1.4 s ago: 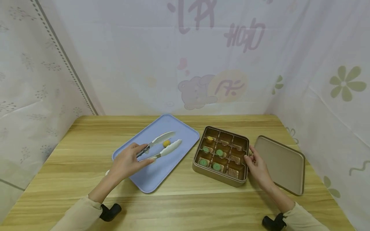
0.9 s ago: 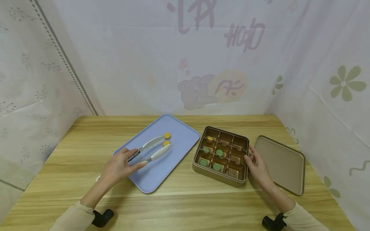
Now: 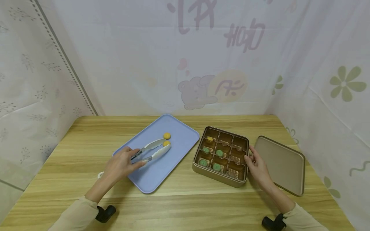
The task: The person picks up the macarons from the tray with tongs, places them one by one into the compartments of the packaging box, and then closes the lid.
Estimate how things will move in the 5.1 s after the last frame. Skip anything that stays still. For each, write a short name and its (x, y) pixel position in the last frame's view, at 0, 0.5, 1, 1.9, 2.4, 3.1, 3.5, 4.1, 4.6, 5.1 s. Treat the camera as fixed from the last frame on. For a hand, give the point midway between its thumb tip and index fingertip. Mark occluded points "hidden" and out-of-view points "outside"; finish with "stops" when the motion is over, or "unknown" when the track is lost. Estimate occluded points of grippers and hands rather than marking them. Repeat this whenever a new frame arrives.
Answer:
white-tipped metal tongs: (139, 158) (139, 159) (143, 155) (181, 145) (195, 143) (199, 144) (199, 144) (198, 145) (192, 147) (176, 150)
yellow macaron: (166, 144) (167, 144) (172, 140) (211, 134) (224, 136) (226, 139) (225, 143) stops
left hand: (136, 158) (137, 158) (141, 155) (180, 145) (195, 143) (199, 146) (199, 146) (198, 147) (191, 147) (174, 150)

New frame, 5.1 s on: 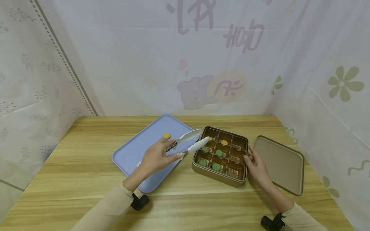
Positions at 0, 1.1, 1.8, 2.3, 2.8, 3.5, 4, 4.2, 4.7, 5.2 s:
white-tipped metal tongs: (176, 150) (141, 152) (139, 150) (140, 149) (140, 148) (141, 149) (146, 146) (152, 144) (177, 141) (199, 143)
yellow macaron: (167, 135) (167, 135) (167, 135) (167, 136) (166, 135) (167, 135) (173, 130) (180, 129) (206, 128) (229, 135)
left hand: (174, 149) (139, 151) (136, 150) (138, 148) (138, 147) (138, 148) (144, 145) (151, 144) (175, 141) (199, 143)

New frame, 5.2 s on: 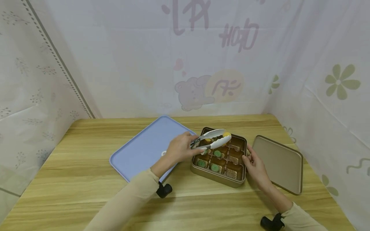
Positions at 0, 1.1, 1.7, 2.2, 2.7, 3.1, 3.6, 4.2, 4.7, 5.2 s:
white-tipped metal tongs: (197, 144) (212, 147) (212, 147) (212, 147) (205, 145) (164, 142) (102, 153) (74, 166) stops
yellow macaron: (227, 135) (238, 144) (238, 144) (236, 148) stops
left hand: (197, 144) (211, 149) (211, 149) (211, 149) (203, 146) (163, 141) (100, 148) (74, 161) (69, 162) (70, 163)

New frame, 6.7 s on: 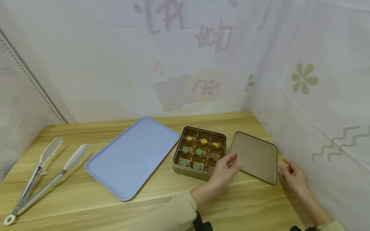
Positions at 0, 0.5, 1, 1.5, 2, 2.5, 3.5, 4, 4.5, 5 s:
square gold tin lid: (254, 157) (254, 157) (255, 157) (255, 157) (261, 158) (255, 149) (238, 144) (218, 148) (210, 146) (204, 146)
left hand: (235, 159) (235, 149) (233, 146) (236, 146) (241, 149) (228, 143) (196, 134) (186, 136) (181, 140) (177, 140)
right hand: (280, 164) (278, 166) (274, 167) (275, 167) (281, 169) (277, 159) (259, 148) (247, 150) (233, 150) (225, 150)

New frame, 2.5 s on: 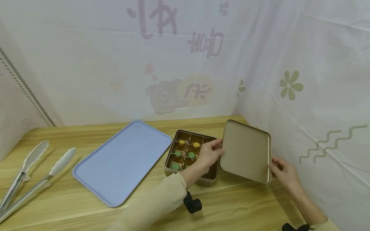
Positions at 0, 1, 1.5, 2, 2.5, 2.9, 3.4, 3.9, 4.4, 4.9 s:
square gold tin lid: (246, 151) (229, 146) (211, 151) (202, 149) (196, 149) (195, 149) stops
left hand: (220, 146) (189, 137) (179, 139) (174, 143) (170, 143) (169, 145) stops
right hand: (267, 161) (250, 151) (239, 152) (225, 153) (217, 153) (215, 152) stops

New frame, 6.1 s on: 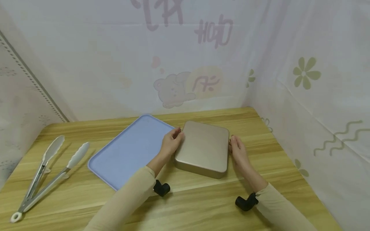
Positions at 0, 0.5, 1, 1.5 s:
right hand: (229, 137) (224, 132) stops

